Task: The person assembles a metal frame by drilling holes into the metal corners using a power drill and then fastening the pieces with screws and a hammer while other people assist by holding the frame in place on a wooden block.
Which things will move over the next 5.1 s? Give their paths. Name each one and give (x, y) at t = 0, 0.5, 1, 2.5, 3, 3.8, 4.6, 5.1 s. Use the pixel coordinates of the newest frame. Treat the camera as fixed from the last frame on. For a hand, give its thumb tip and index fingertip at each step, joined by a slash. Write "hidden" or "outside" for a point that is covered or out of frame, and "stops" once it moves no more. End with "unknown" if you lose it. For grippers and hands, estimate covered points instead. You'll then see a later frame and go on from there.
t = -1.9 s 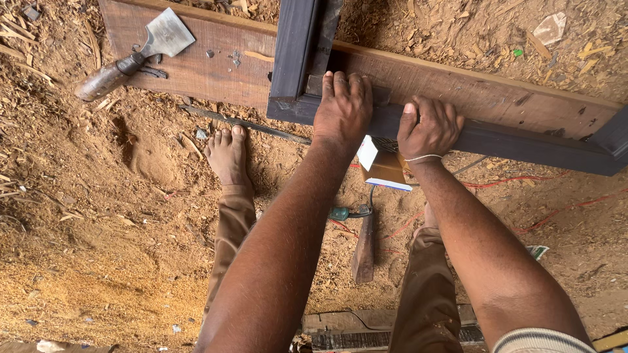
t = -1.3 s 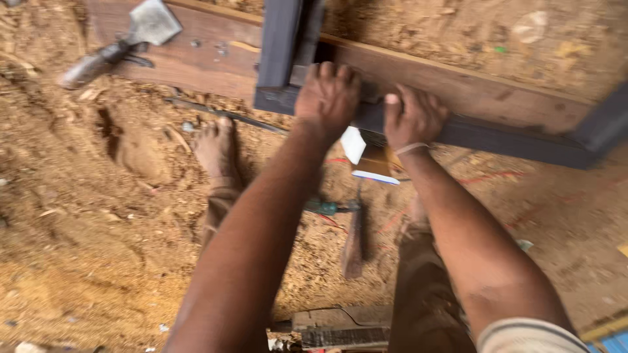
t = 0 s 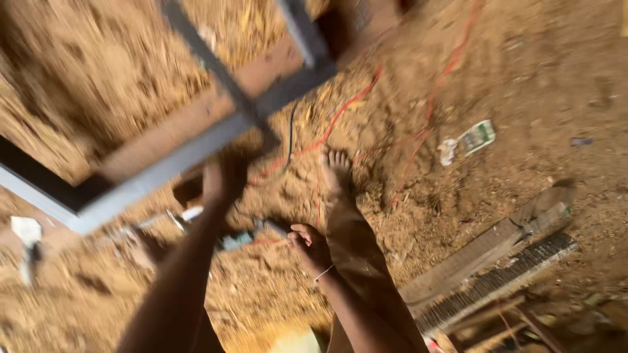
metal try square: (247, 110) (305, 54) (316, 58) (209, 200) (228, 182) outside stops
left hand: (249, 163)/(253, 161) (284, 68)/(284, 61) (295, 70)/(295, 62) (153, 216)/(131, 208) (61, 208)/(30, 167) (140, 352)/(123, 338) outside (71, 340)/(52, 323)
right hand: (292, 236)/(290, 228) (266, 236)/(266, 232) (261, 235)/(260, 231) (244, 213)/(243, 198) (255, 194)/(256, 182) (274, 261)/(277, 241) outside outside

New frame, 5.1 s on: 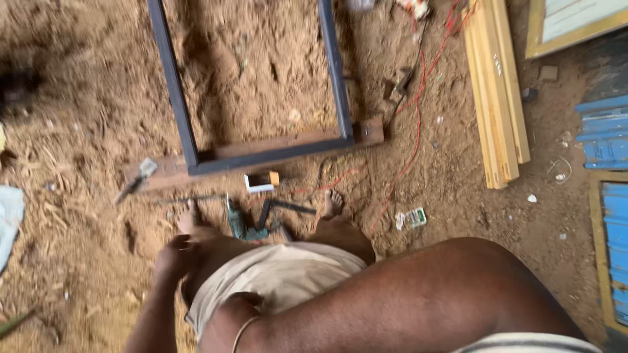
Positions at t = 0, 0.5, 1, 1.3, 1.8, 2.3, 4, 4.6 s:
left hand: (200, 241)/(189, 236) (202, 217)/(188, 215) (209, 224)/(197, 225) (210, 231)/(195, 233) (211, 222)/(197, 219) (214, 208)/(201, 205) (245, 220)/(233, 211) outside
right hand: (226, 348)/(223, 328) (273, 324)/(276, 306) (301, 306)/(305, 293) (298, 300)/(302, 287) outside/(299, 348) (353, 189)/(312, 186) (297, 307)/(295, 297) (334, 163)/(330, 167)

